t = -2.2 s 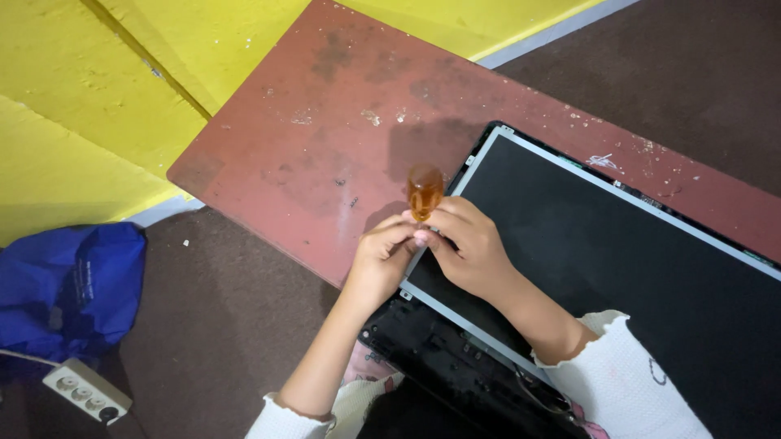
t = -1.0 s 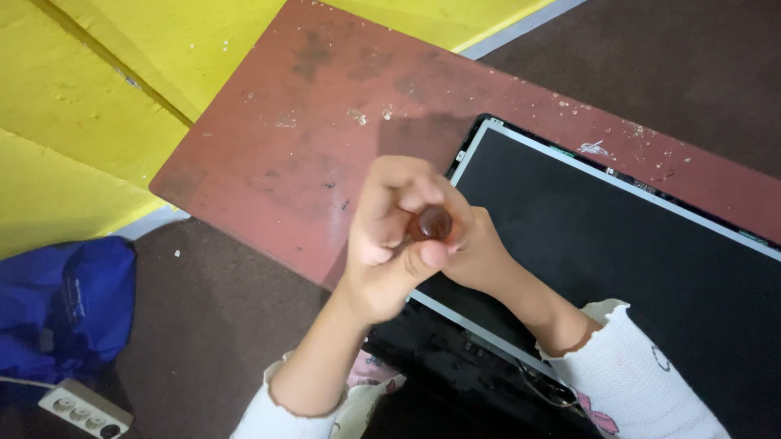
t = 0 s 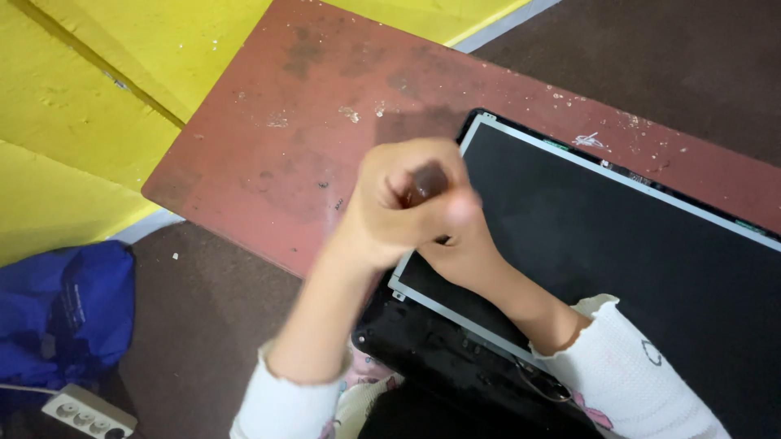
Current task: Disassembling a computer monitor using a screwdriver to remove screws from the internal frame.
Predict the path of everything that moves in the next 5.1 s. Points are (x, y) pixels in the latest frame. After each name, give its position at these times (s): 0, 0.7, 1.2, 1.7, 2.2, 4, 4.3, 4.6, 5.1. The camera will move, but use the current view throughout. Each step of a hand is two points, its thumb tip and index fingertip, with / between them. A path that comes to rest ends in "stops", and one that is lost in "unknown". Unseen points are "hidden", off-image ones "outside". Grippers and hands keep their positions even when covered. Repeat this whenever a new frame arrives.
orange-handled screwdriver: (426, 185) (408, 194) (442, 255) (426, 320) (392, 188) hidden (557, 220) (422, 119) (465, 161)
left hand: (471, 198)/(449, 211) (381, 204)/(438, 180) (417, 276)/(438, 283) (474, 304)/(463, 264) (446, 143)/(439, 126) (424, 215)/(514, 190) (306, 225)/(321, 218) (325, 222)/(319, 210) (342, 197)/(337, 196)
right hand: (403, 234)/(425, 242) (409, 234)/(404, 236) (394, 257)/(388, 247) (409, 247)/(424, 262) (416, 239)/(401, 221) (399, 248)/(398, 243) (408, 211)/(397, 214) (349, 185)/(350, 189) (354, 171)/(348, 173)

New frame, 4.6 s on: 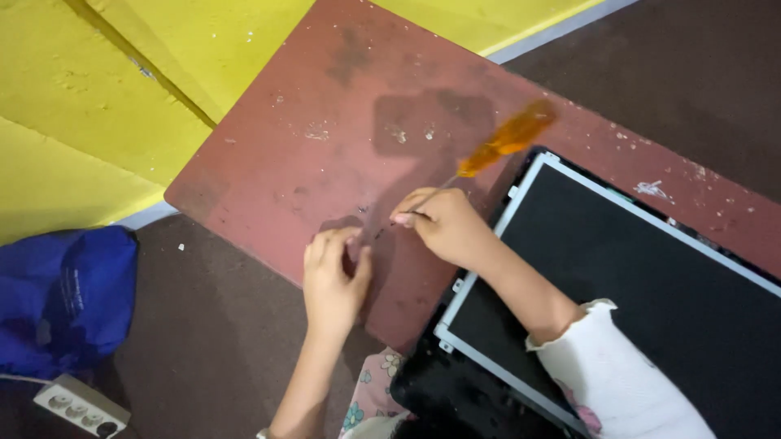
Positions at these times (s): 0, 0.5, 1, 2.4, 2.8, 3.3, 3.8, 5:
orange-handled screwdriver: (486, 155) (534, 211) (581, 195) (695, 236) (713, 267) (624, 330) (621, 331) (581, 262)
opened monitor with black casing and silver frame: (635, 348) (635, 348) (635, 348) (652, 328) (671, 345) (672, 351) (631, 341) (631, 341)
left hand: (363, 253)/(357, 239) (381, 224)/(376, 223) (367, 224)/(370, 230) (402, 291)/(412, 314) (428, 275)/(440, 293) (420, 271)/(438, 290) (420, 270)/(438, 288) (378, 264)/(425, 263)
right hand: (396, 218)/(396, 222) (404, 204)/(397, 206) (429, 182)/(422, 186) (527, 216)/(515, 217) (527, 257)/(516, 259) (453, 293)/(443, 291) (447, 291)/(438, 291) (436, 308)/(437, 313)

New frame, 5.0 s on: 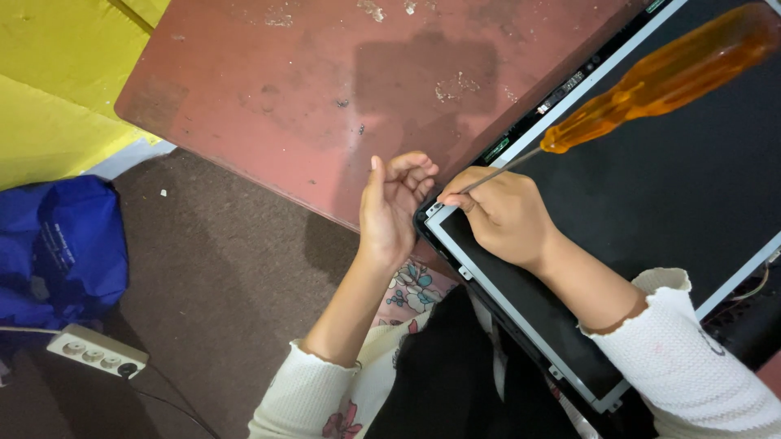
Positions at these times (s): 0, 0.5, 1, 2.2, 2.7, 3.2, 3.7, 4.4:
orange-handled screwdriver: (604, 112) (567, 123) (519, 107) (501, 125) (541, 143) (508, 168) (481, 184) (490, 176)
left hand: (371, 162)/(423, 157) (385, 167)/(424, 161) (465, 193)/(448, 177) (464, 201)/(462, 177) (470, 206)/(475, 183) (465, 208)/(470, 194) (448, 195)/(462, 201) (460, 193)/(463, 202)
right hand: (439, 193)/(440, 200) (433, 199)/(440, 199) (439, 188)/(459, 205) (446, 194)/(449, 197) (447, 204)/(447, 195) (440, 196)/(478, 214) (458, 198)/(462, 211) (450, 199)/(455, 208)

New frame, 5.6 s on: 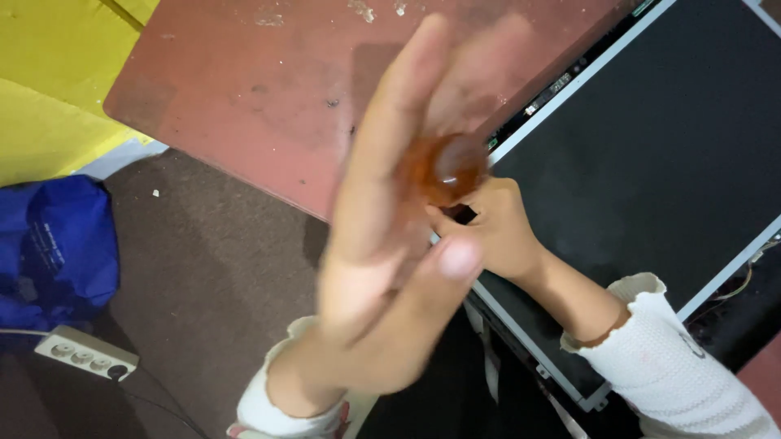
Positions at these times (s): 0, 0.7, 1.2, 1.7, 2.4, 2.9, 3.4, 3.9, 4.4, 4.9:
orange-handled screwdriver: (442, 171) (473, 125) (472, 177) (545, 148) (709, 226) outside (740, 273) (598, 83) (436, 40) (466, 31)
opened monitor with black casing and silver frame: (639, 195) (639, 195) (639, 195) (639, 195) (684, 244) (677, 251) (680, 274) (606, 278) (598, 263) (595, 276)
left hand: (471, 231)/(447, 43) (555, 63)/(496, 152) (545, 138)/(495, 216) (473, 117)/(489, 82) (521, 347)/(533, 294) (512, 237)/(487, 184) (519, 142)/(482, 72) (428, 274)/(380, 228) (424, 276)/(389, 243) (425, 275)/(393, 244)
right hand: (431, 206)/(438, 211) (425, 198)/(435, 214) (427, 208)/(413, 192) (441, 199)/(434, 205) (509, 391)/(505, 388) (662, 351)/(636, 363) (675, 364)/(655, 387) (425, 138)/(420, 153) (364, 108)/(365, 123) (375, 97)/(372, 115)

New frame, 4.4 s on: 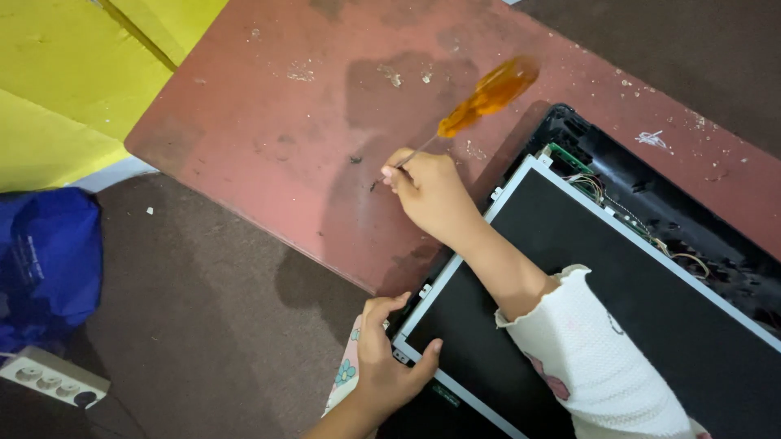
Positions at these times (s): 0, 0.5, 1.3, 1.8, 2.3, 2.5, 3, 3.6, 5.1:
orange-handled screwdriver: (464, 116) (494, 113) (639, 152) (694, 162) (692, 167) (711, 147) outside (768, 101) (677, 79)
left hand: (436, 337)/(404, 302) (438, 337)/(409, 304) (428, 220)/(427, 211) (440, 217)/(441, 213) (456, 198)/(459, 193) (486, 178)/(488, 171) (565, 136)/(566, 126) (560, 149)/(564, 143) (545, 156)/(563, 153)
right hand: (389, 169)/(388, 181) (402, 161)/(396, 176) (471, 195)/(455, 206) (499, 194)/(476, 205) (509, 179)/(486, 189) (536, 159)/(510, 167) (630, 100)/(597, 117) (616, 114)/(591, 130) (579, 132)/(568, 143)

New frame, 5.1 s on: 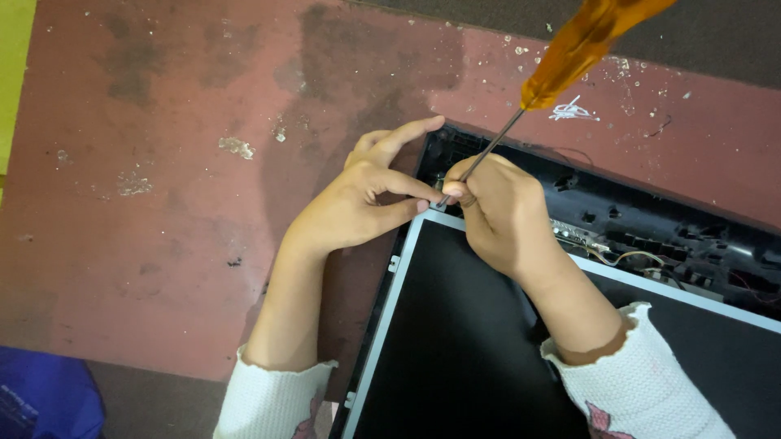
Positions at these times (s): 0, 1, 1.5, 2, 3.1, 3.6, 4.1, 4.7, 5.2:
orange-handled screwdriver: (547, 83) (581, 142) (564, 127) (543, 98) hidden (420, 90) (580, 202) (524, 179) (524, 132)
left hand: (429, 208)/(447, 202) (452, 202)/(451, 203) (449, 204)/(449, 199) (449, 210)/(449, 192) (378, 180)/(376, 194) (438, 215)/(432, 207) (444, 200)/(443, 206) (449, 206)/(439, 200) (449, 199)/(444, 201)
right hand: (452, 180)/(448, 190) (460, 196)/(434, 202) (441, 191)/(454, 190) (441, 180)/(458, 187) (404, 202)/(396, 172) (424, 207)/(429, 197) (452, 200)/(429, 197) (430, 203)/(433, 199) (439, 185)/(431, 183)

